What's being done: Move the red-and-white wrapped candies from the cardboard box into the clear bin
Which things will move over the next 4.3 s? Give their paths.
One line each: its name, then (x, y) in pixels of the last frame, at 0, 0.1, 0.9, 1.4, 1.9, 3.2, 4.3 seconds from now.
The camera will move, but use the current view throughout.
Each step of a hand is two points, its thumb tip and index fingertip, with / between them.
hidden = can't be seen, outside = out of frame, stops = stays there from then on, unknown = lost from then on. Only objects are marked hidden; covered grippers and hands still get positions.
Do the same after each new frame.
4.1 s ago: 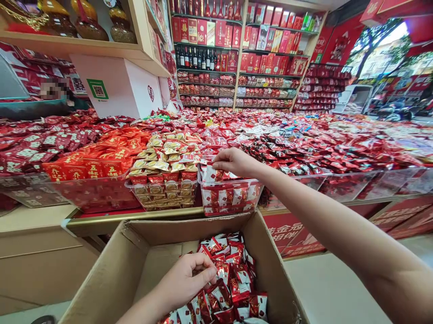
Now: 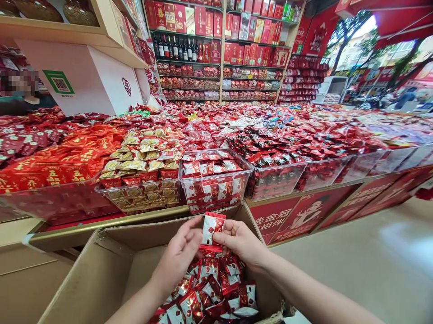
red-and-white wrapped candy: (212, 230) (212, 232) (224, 174) (205, 171) (205, 172) hidden hidden
left hand: (203, 237)/(205, 222) (210, 243)/(211, 234) (221, 258)/(220, 269) (218, 262)/(219, 265) (216, 272)/(219, 272) (198, 251)/(204, 247) (214, 239)/(217, 237)
right hand: (215, 235)/(209, 232) (214, 237)/(209, 233) (227, 163)/(226, 170) (201, 169)/(203, 172) (202, 174)/(204, 174) (225, 227)/(224, 230) (209, 217)/(220, 229)

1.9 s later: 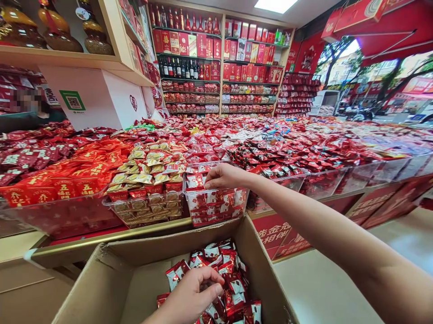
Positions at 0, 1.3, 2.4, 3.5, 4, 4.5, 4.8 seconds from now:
red-and-white wrapped candy: hidden hidden (213, 249) (234, 172) (230, 182) hidden hidden
left hand: (222, 288)/(225, 288) (202, 266)/(208, 262) (219, 252)/(222, 250) (215, 186)/(214, 189) (213, 185)/(211, 188) (214, 180)/(214, 177) (204, 264)/(209, 266)
right hand: (207, 186)/(208, 186) (230, 240)/(228, 243) (214, 229)/(225, 242) (235, 164)/(232, 166) (231, 182)/(227, 182) (235, 180)/(230, 179) (233, 235)/(228, 240)

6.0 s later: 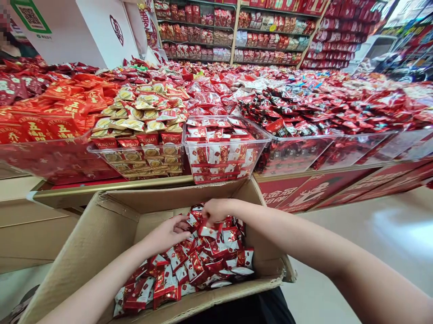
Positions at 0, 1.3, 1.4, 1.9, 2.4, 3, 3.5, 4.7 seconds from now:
red-and-white wrapped candy: (197, 216) (194, 205) (194, 204) (237, 164) (258, 125) (255, 131) (254, 130) hidden
left hand: (192, 233)/(192, 220) (197, 212)/(196, 238) (196, 213)/(196, 238) (202, 199)/(209, 195) (241, 134)/(234, 141) (237, 135)/(236, 138) (236, 135)/(234, 141) unknown
right hand: (203, 224)/(206, 223) (190, 187)/(198, 201) (190, 187)/(196, 201) (242, 158)/(235, 159) (262, 119)/(256, 119) (265, 134)/(259, 137) (267, 133)/(255, 136) (211, 239)/(208, 233)

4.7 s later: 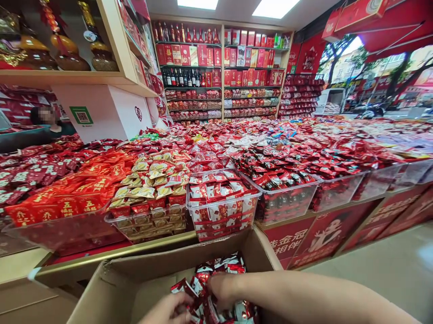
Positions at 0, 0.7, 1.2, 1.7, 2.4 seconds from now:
red-and-white wrapped candy: hidden (199, 277) (200, 279) (191, 291) hidden
right hand: (225, 318)/(221, 308) (202, 260)/(203, 265) (205, 262)/(204, 265) (239, 291)/(231, 288) (221, 315)/(222, 312)

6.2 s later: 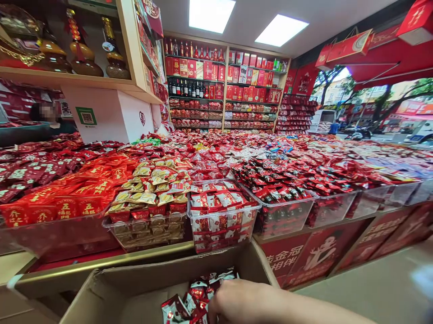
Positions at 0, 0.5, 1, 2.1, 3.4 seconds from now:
red-and-white wrapped candy: hidden (190, 297) (196, 290) (241, 186) (238, 191)
right hand: outside (207, 311)/(206, 301) (202, 272)/(204, 291) (248, 184)/(242, 184) (248, 193)/(238, 192)

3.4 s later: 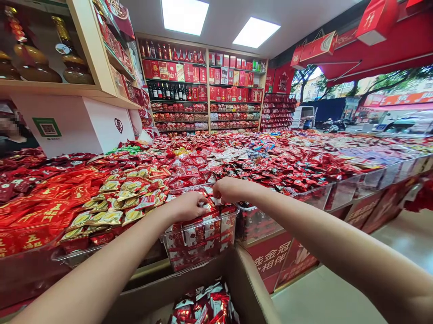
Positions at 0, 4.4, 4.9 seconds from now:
open cardboard box: (176, 302) outside outside
right hand: (226, 201)/(216, 200) outside outside

